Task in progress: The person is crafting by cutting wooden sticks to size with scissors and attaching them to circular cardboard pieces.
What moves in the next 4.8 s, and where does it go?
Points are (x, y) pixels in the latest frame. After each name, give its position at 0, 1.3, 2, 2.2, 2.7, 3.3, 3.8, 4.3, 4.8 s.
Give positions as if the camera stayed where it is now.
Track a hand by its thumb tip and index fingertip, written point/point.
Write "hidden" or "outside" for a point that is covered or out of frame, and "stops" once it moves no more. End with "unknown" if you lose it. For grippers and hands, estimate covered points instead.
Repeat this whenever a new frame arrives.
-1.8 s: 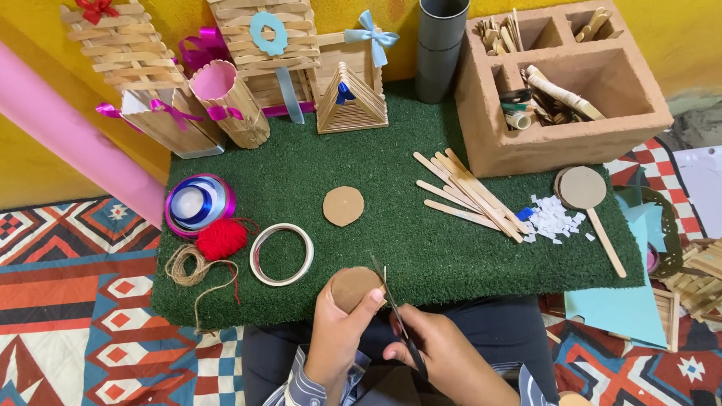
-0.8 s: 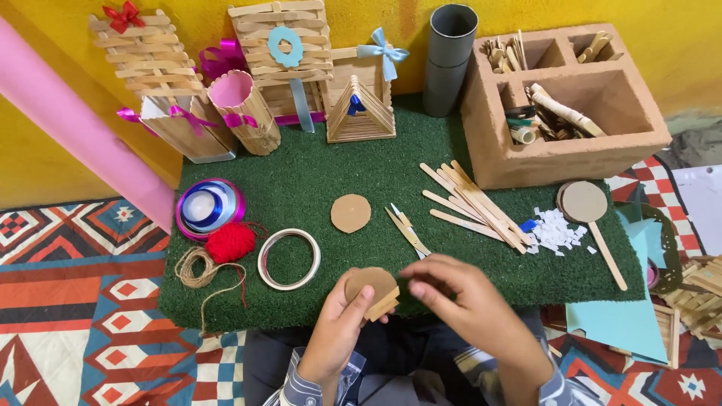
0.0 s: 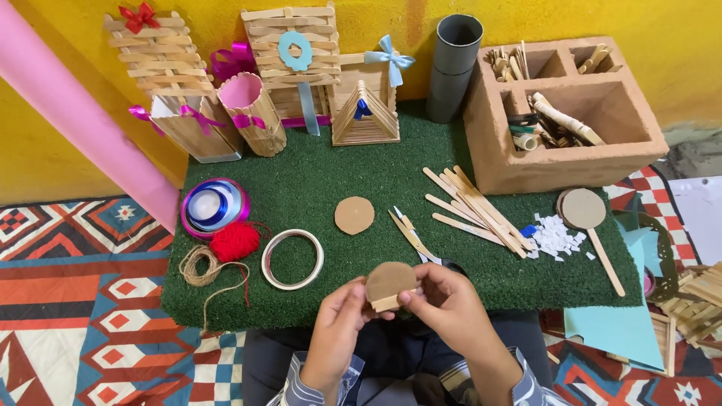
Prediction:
black-handled scissors: (424, 251) (424, 251) (444, 252) (448, 255) (449, 249) stops
cardboard disc with stick pieces attached: (391, 285) (401, 298) (379, 270) (379, 270) (379, 270) (379, 270) (380, 271) (389, 282) (382, 271)
small wooden stick offcut: (407, 222) (407, 222) (407, 222) (407, 222) (407, 222) (407, 222) (396, 249) (386, 271) (408, 241)
left hand: (358, 287)/(380, 281) (385, 299)/(384, 293) (342, 289)/(342, 253) (331, 297)/(340, 266) (334, 296)/(342, 279) (340, 296)/(348, 276) (371, 303)/(360, 253) (380, 308)/(370, 263) (378, 301)/(371, 273)
right hand: (403, 299)/(402, 285) (404, 315)/(408, 279) (469, 283)/(466, 263) (493, 283)/(480, 263) unknown

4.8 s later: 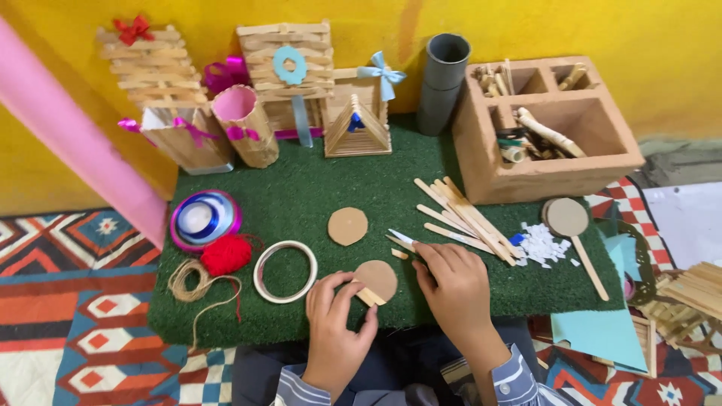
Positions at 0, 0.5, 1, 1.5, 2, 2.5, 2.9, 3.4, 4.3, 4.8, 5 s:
left hand: (371, 313)/(364, 285) (377, 315)/(369, 283) (380, 316)/(370, 291) (378, 313)/(357, 281) (377, 312)/(356, 281) (377, 313)/(355, 281) (379, 314)/(349, 279) stops
right hand: (420, 265)/(419, 246) (488, 239)/(492, 230) (484, 225)/(490, 224) (423, 319)/(414, 307) (427, 323)/(415, 314) (426, 323)/(414, 312) stops

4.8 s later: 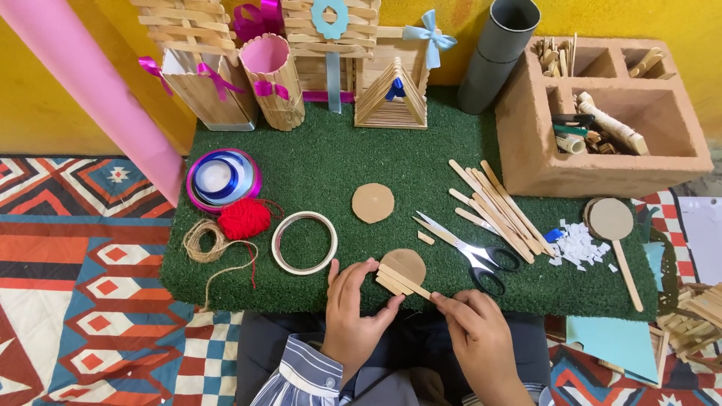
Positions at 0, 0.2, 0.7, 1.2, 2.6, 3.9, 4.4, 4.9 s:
wooden popsicle stick: (412, 284) (411, 285) (412, 284) (412, 285) (407, 282) (424, 295) stops
left hand: (399, 297)/(371, 263) (399, 297)/(370, 261) (398, 298)/(372, 263) (397, 298)/(384, 265) (421, 314)/(391, 269) (410, 310)/(406, 279) (394, 310)/(403, 281) (391, 307)/(402, 279)
right hand: (445, 313)/(433, 298) (445, 313)/(434, 298) (446, 315)/(435, 300) (443, 315)/(434, 300) (421, 309)/(416, 287) (503, 295)/(503, 278) (672, 161)/(665, 134) (618, 142)/(623, 125)

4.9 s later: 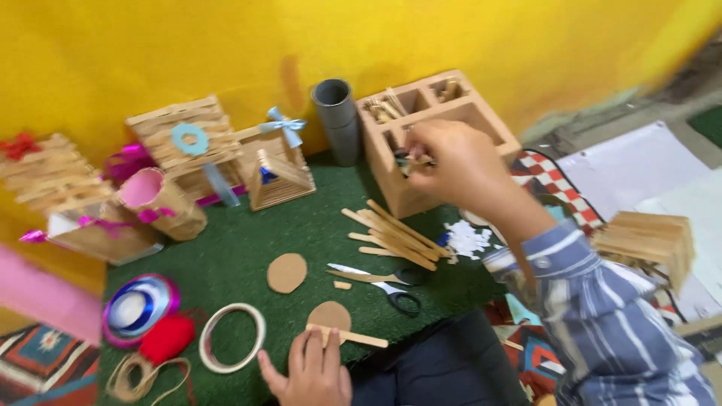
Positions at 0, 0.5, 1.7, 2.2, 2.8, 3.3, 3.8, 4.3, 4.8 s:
left hand: (334, 363)/(334, 332) (331, 363)/(334, 332) (340, 377)/(342, 340) (340, 369)/(340, 343) stops
right hand: (420, 168)/(415, 157) (419, 150)/(420, 141) (361, 337)/(363, 332) (357, 341)/(359, 337) stops

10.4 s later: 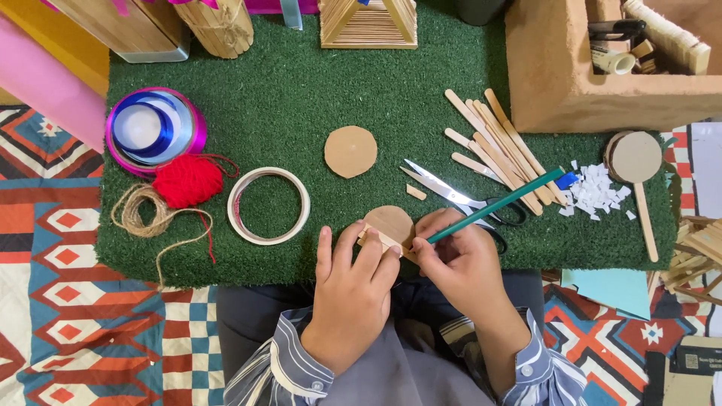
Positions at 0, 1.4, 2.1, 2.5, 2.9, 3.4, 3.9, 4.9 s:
black-handled scissors: (466, 203) (466, 203) (466, 203) (466, 203) (466, 203) (466, 203) (466, 196) (449, 302)
cardboard disc with stick pieces attached: (388, 228) (388, 228) (406, 222) (392, 227) (383, 231) (372, 226) stops
wooden popsicle stick: (406, 253) (406, 253) (421, 234) (405, 232) (418, 219) (401, 262) (413, 271) (436, 247)
green pencil: (489, 210) (463, 226) (449, 237) stops
left hand: (388, 272)/(395, 246) (371, 279)/(400, 252) (381, 275)/(360, 232) (376, 254)/(350, 204) (367, 251)/(348, 208) (405, 287)/(399, 263) (402, 290)/(401, 286) (423, 295)/(408, 296)
right hand: (417, 248)/(421, 245) (469, 257)/(474, 227) (477, 263)/(472, 258) (459, 262)/(454, 259) (471, 256)/(466, 252) (464, 282)/(454, 283) (502, 239)/(497, 207) (443, 396)/(423, 307)

